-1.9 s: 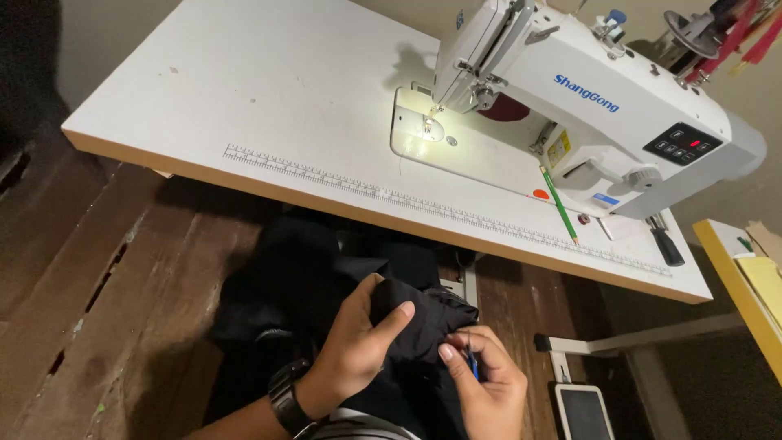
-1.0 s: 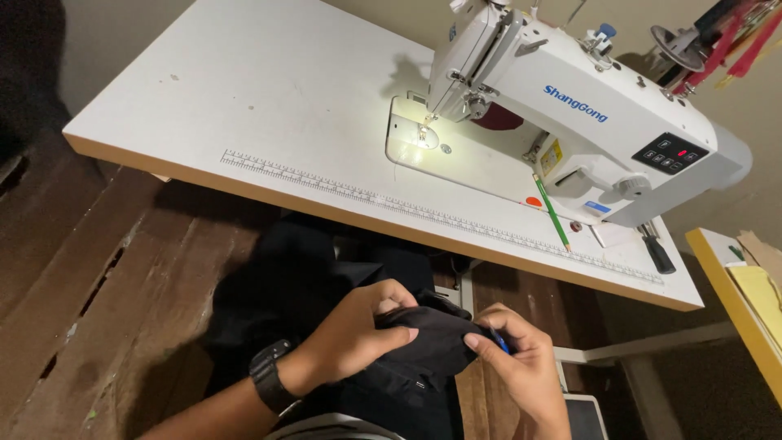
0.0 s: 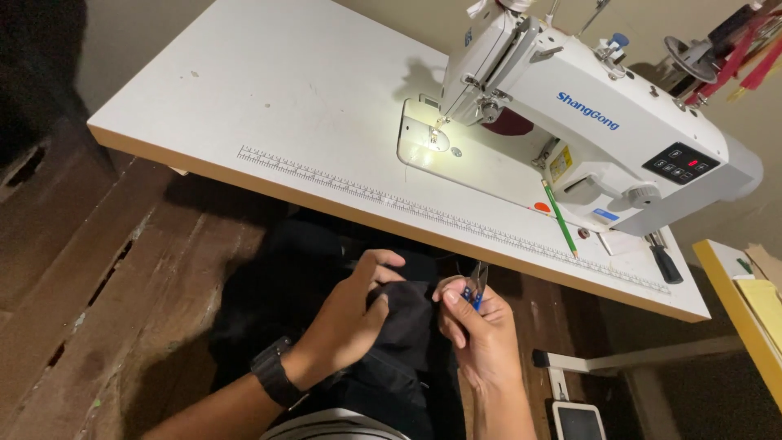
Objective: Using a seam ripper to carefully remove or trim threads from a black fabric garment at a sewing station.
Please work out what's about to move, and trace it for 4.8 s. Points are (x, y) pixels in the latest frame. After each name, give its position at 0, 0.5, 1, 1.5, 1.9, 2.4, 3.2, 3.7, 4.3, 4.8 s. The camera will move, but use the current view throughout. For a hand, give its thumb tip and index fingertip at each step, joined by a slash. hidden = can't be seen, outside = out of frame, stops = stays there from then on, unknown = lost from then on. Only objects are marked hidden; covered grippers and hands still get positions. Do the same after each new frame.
black fabric garment: (397, 342) (391, 363) (381, 341) (380, 341) (382, 345) (382, 348) (378, 322) (380, 343) (381, 366) (383, 366)
blue thread snips: (475, 291) (453, 294) (427, 328) (419, 325) (416, 328) (418, 324) (448, 348) (468, 363) (444, 318) (440, 357)
left hand: (381, 299)/(401, 266) (433, 311)/(411, 325) (409, 287)/(397, 304) (411, 298)/(401, 315) (415, 299)/(406, 317) (414, 305)/(406, 323) (407, 341)/(399, 376) (405, 315)/(399, 323) (406, 344)/(409, 334) (399, 328)/(411, 334)
right hand: (447, 291)/(448, 297) (425, 290)/(424, 296) (428, 341)/(431, 320) (421, 338)/(419, 333) (419, 339)/(418, 331) (421, 334)/(417, 332) (445, 322)/(439, 313) (452, 348)/(458, 335) (420, 317)/(425, 333) (417, 347)/(417, 327)

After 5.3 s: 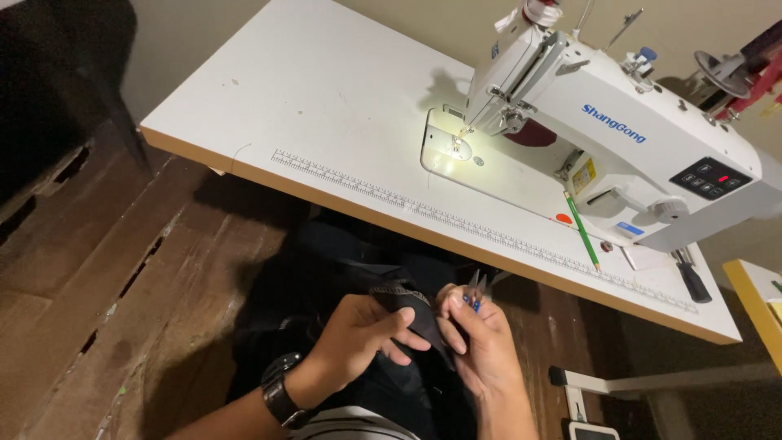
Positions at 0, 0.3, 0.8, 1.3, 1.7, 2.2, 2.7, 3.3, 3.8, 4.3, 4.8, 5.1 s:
black fabric garment: (401, 361) (401, 361) (402, 362) (401, 367) (400, 367) (402, 368) (403, 365) (386, 331) (420, 342) (411, 342) (408, 351) (404, 351)
blue thread snips: (473, 297) (471, 307) (437, 321) (434, 322) (438, 319) (438, 319) (454, 323) (461, 329) (551, 401) (530, 228) (522, 218) (522, 218)
left hand: (415, 311)/(422, 329) (414, 309)/(422, 321) (415, 315)/(427, 321) (416, 318)/(430, 323) (414, 315)/(428, 320) (413, 313)/(430, 318) (406, 308)/(417, 317) (334, 240)/(359, 259) (371, 260)/(418, 267) (371, 262)/(414, 273) (388, 276)/(433, 291) (386, 275)/(438, 295)
right hand: (449, 295)/(447, 310) (484, 308)/(488, 281) (440, 331)/(433, 317) (438, 330)/(430, 319) (442, 325)/(434, 316) (441, 325)/(433, 319) (428, 321)/(430, 279) (458, 327)/(452, 312) (548, 377)/(561, 369) (518, 227)/(529, 223) (452, 318)/(445, 304) (524, 291)/(516, 294)

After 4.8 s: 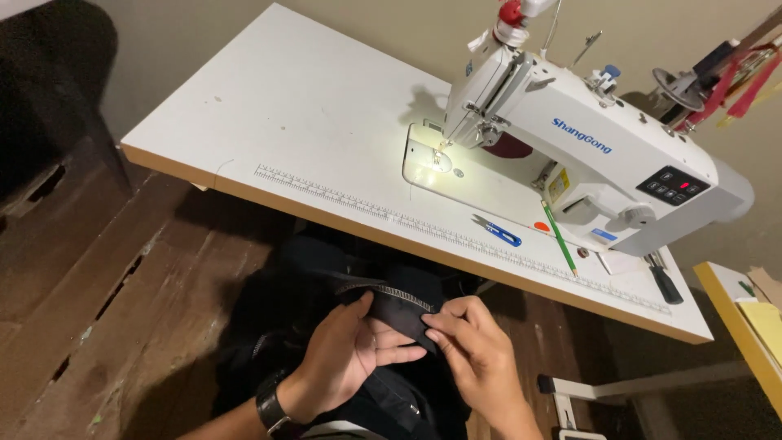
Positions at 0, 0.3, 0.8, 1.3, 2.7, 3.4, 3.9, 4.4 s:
black fabric garment: (391, 367) (387, 366) (380, 369) (381, 370) (397, 356) (406, 358) (407, 349) (460, 330)
left hand: (369, 292)/(414, 305) (368, 291)/(419, 309) (369, 291)/(406, 316) (371, 287)/(418, 306) (419, 297)/(426, 307) (414, 290)/(408, 290) (450, 291)/(423, 315) (432, 253)/(484, 235)
right hand: (433, 332)/(426, 318) (502, 302)/(495, 305) (424, 336)/(419, 327) (441, 325)/(437, 317) (459, 341)/(442, 327) (473, 321)/(470, 325) (488, 327)/(497, 304) unknown

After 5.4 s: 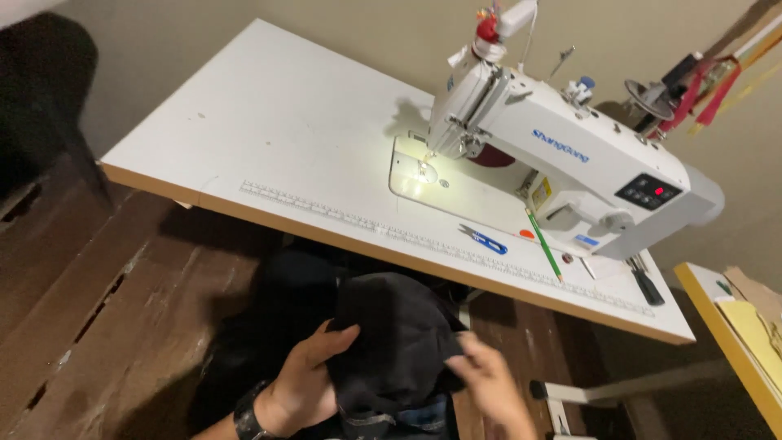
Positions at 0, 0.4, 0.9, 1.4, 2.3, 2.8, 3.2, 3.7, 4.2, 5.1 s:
black fabric garment: (385, 348) (416, 326) (366, 362) (354, 357) (321, 354) (316, 366) (325, 365) stops
blue thread snips: (485, 241) (485, 241) (485, 241) (485, 241) (452, 332) (424, 409) (420, 399) (426, 403) (423, 390) (451, 359)
left hand: (348, 327)/(378, 322) (359, 398)/(385, 354) (372, 356)/(414, 340) (398, 343)/(409, 336) (382, 334)/(390, 321) (389, 352)/(393, 335) (394, 360)/(404, 361) (400, 365)/(412, 370) (404, 369)/(409, 354) (398, 359)/(394, 333)
right hand: (449, 356)/(442, 345) (499, 270)/(503, 265) (445, 370)/(437, 372) (423, 358)/(425, 370) (489, 253)/(473, 223) (437, 400)/(414, 361) (424, 384)/(413, 379) (427, 382)/(420, 383) (426, 377)/(426, 389) (423, 355)/(427, 360)

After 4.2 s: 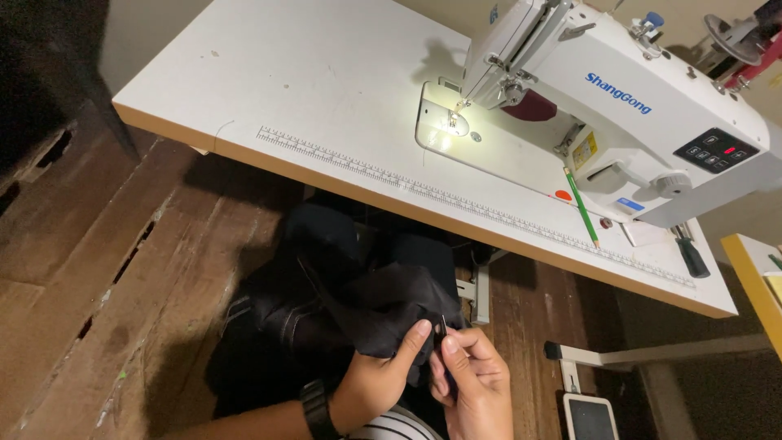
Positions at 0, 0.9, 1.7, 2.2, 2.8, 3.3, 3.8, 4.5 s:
blue thread snips: (445, 352) (476, 322) (479, 322) (481, 322) (480, 354) (451, 347) (451, 343) (463, 342)
left hand: (425, 329)/(431, 314) (419, 319)/(416, 291) (409, 292)/(426, 279) (422, 306)/(435, 298) (428, 315)/(422, 314) (431, 323)/(426, 325) (432, 324)/(429, 328) (429, 321)/(427, 318)
right hand: (447, 339)/(446, 350) (445, 316)/(449, 321) (449, 309)/(455, 322) (454, 311)/(459, 318) (482, 363)/(469, 331) (457, 355)/(445, 344) (458, 350)/(445, 344) (470, 352)/(463, 333)

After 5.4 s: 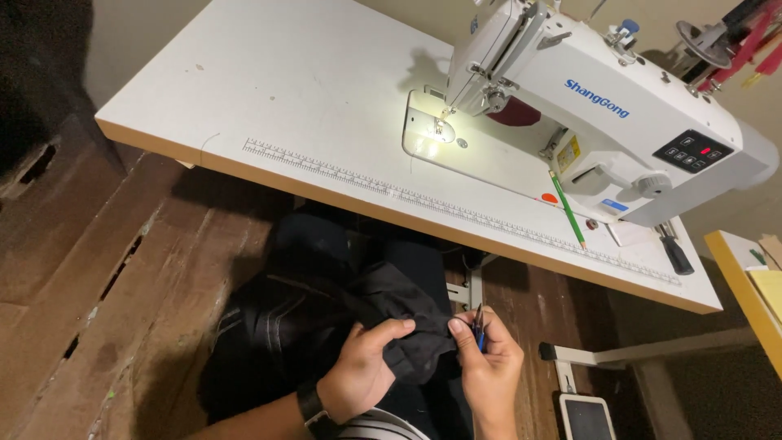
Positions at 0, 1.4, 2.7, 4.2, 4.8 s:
blue thread snips: (479, 332) (479, 344) (447, 347) stops
left hand: (413, 317)/(413, 315) (427, 329)/(446, 327) (432, 327)/(433, 318) stops
right hand: (455, 321)/(456, 325) (456, 331)/(461, 340) (454, 351)/(452, 364) (456, 353)/(454, 371) (454, 355)/(452, 363)

